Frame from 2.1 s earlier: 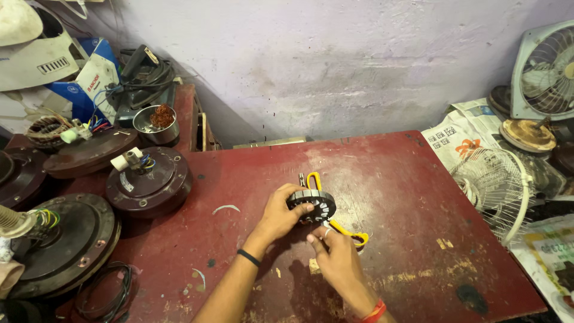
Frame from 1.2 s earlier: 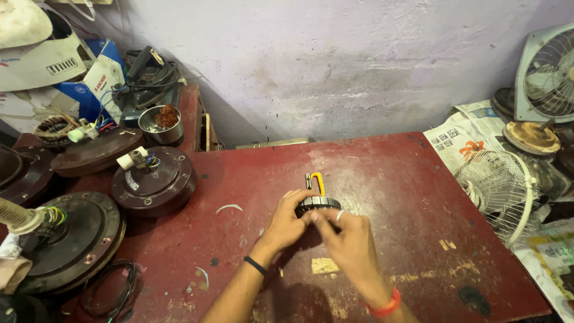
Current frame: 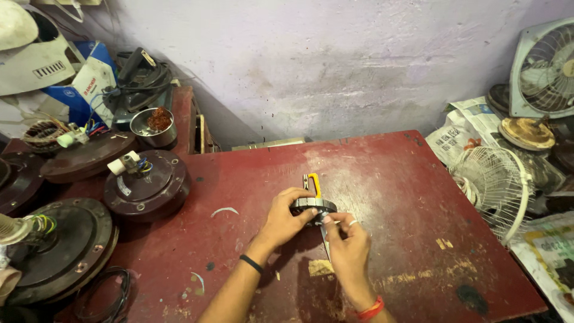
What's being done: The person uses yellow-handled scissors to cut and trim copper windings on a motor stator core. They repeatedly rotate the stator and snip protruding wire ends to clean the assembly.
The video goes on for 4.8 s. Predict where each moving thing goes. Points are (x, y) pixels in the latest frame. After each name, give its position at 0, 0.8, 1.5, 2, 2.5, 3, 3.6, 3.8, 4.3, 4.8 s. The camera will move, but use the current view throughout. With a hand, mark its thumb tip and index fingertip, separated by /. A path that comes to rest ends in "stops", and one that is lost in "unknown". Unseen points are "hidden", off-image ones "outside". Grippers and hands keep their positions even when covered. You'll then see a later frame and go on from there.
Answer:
round black motor stator with copper windings: (314, 210) (308, 210) (304, 202) (305, 199) (302, 199) (303, 197) (302, 194) (301, 195) (298, 199) (306, 203)
left hand: (314, 212)/(311, 197) (307, 217)/(309, 196) (303, 205)/(300, 191) (304, 207)/(304, 193) (301, 204)/(301, 189) (303, 199)/(300, 189) (302, 198)/(299, 187) (302, 196)/(299, 186) (298, 193)/(292, 184) (306, 203)/(301, 194)
right hand: (328, 220)/(327, 218) (310, 279)/(305, 279) (320, 207)/(315, 209) (312, 203)/(310, 207) (309, 201)/(306, 205) (313, 198)/(308, 201) (311, 196)/(310, 201) (310, 197)/(307, 202) (296, 249)/(296, 256) (286, 274)/(292, 249)

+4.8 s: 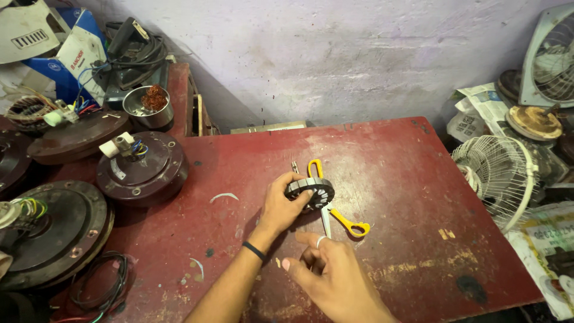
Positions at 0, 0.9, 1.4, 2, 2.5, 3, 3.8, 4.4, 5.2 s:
round black motor stator with copper windings: (310, 193) (309, 196) (308, 197) (311, 189) (312, 195) (311, 195) (311, 199) (305, 199) (303, 206)
left hand: (311, 193)/(305, 183) (308, 200)/(312, 182) (303, 209)/(312, 182) (301, 199)/(300, 174) (304, 204)/(306, 188) (303, 202)/(306, 189) (313, 203)/(308, 189) (298, 203)/(297, 183) (303, 195)/(313, 177)
right hand: (290, 266)/(296, 240) (327, 182)/(327, 178) (318, 180)/(315, 186) (323, 212)/(318, 208) (327, 194)/(326, 195) (324, 198)/(324, 201) (311, 234)/(317, 237) (316, 222)/(326, 204) (322, 218)/(320, 208)

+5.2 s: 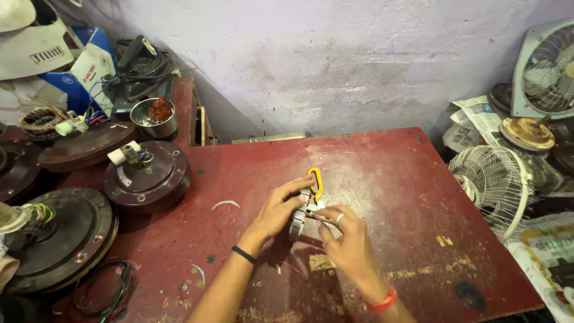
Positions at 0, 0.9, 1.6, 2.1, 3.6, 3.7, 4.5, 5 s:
round black motor stator with copper windings: (301, 212) (303, 209) (304, 208) (304, 205) (305, 204) (303, 205) (303, 195) (299, 188)
left hand: (301, 201)/(311, 183) (297, 194)/(313, 188) (300, 192)/(314, 187) (299, 191)/(312, 188) (297, 192)/(311, 186) (296, 191)/(311, 187) (298, 198)/(302, 182) (296, 185)/(292, 172)
right hand: (320, 223)/(318, 213) (312, 209)/(310, 206) (314, 206)/(308, 208) (314, 202)/(310, 206) (314, 200)/(312, 204) (312, 199)/(309, 203) (316, 197)/(322, 180) (303, 200)/(301, 199)

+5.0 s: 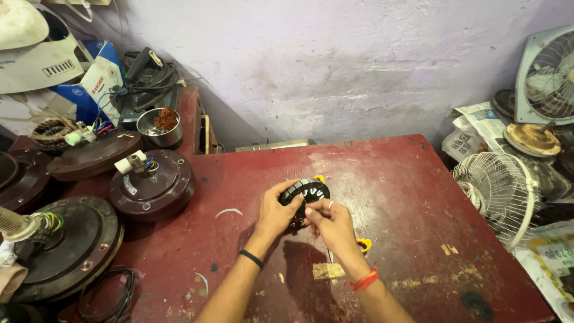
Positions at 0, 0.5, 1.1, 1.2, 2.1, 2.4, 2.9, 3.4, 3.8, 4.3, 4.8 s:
round black motor stator with copper windings: (304, 199) (296, 213) (309, 220) (308, 217) (310, 214) (310, 214) (307, 215) (306, 214) (297, 214) stops
left hand: (301, 196)/(297, 182) (292, 206)/(293, 190) (312, 216)/(317, 199) (308, 212)/(316, 196) (304, 211)/(309, 197) (302, 211)/(309, 196) (310, 209)/(305, 198) (305, 208)/(302, 196) (295, 212)/(291, 182) (290, 209)/(293, 193) (282, 194)/(287, 198)
right hand: (308, 211)/(306, 210) (298, 255)/(301, 257) (316, 215)/(314, 213) (316, 203)/(314, 201) (318, 192)/(316, 192) (322, 198)/(316, 194) (328, 220)/(328, 221) (323, 221)/(323, 223) (317, 206)/(318, 209) (311, 199)/(312, 202) (305, 219)/(307, 222)

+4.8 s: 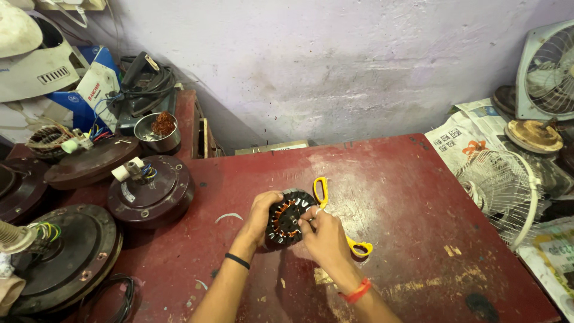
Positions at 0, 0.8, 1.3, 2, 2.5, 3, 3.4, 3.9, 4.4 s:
left hand: (278, 194)/(284, 199) (290, 201)/(290, 194) stops
right hand: (302, 220)/(304, 222) (312, 207)/(319, 194) (296, 203)/(295, 191) (302, 202)/(302, 194) (303, 202)/(301, 195) (299, 203)/(296, 201) (297, 212)/(306, 205) (296, 229)/(298, 231) (276, 276)/(282, 258)

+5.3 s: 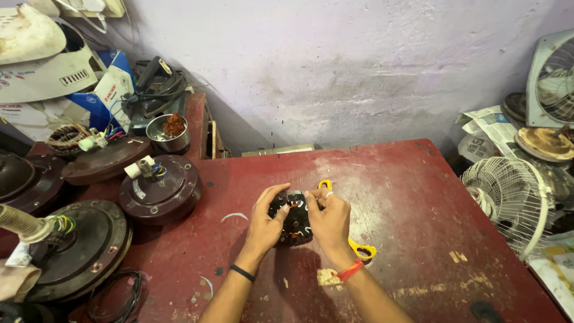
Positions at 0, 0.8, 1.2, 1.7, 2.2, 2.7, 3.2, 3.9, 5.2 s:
round black motor stator with copper windings: (292, 218) (293, 218) (292, 217) (295, 215) (295, 216) (294, 217) (298, 221) (291, 212) (294, 231)
left hand: (287, 208)/(288, 186) (281, 196)/(291, 194) (286, 183)/(292, 196) (283, 182)/(287, 196) (296, 205)/(295, 196) (278, 214)/(281, 207) (282, 219)/(278, 212) (299, 214)/(286, 207) (285, 217)/(288, 210)
right hand: (307, 193)/(309, 198) (303, 210)/(304, 210) (306, 210)/(307, 215) (298, 232)/(302, 237) (300, 282)/(299, 275) (327, 219)/(332, 205) (305, 207)/(305, 204) (301, 233)/(289, 214) (327, 214)/(328, 206)

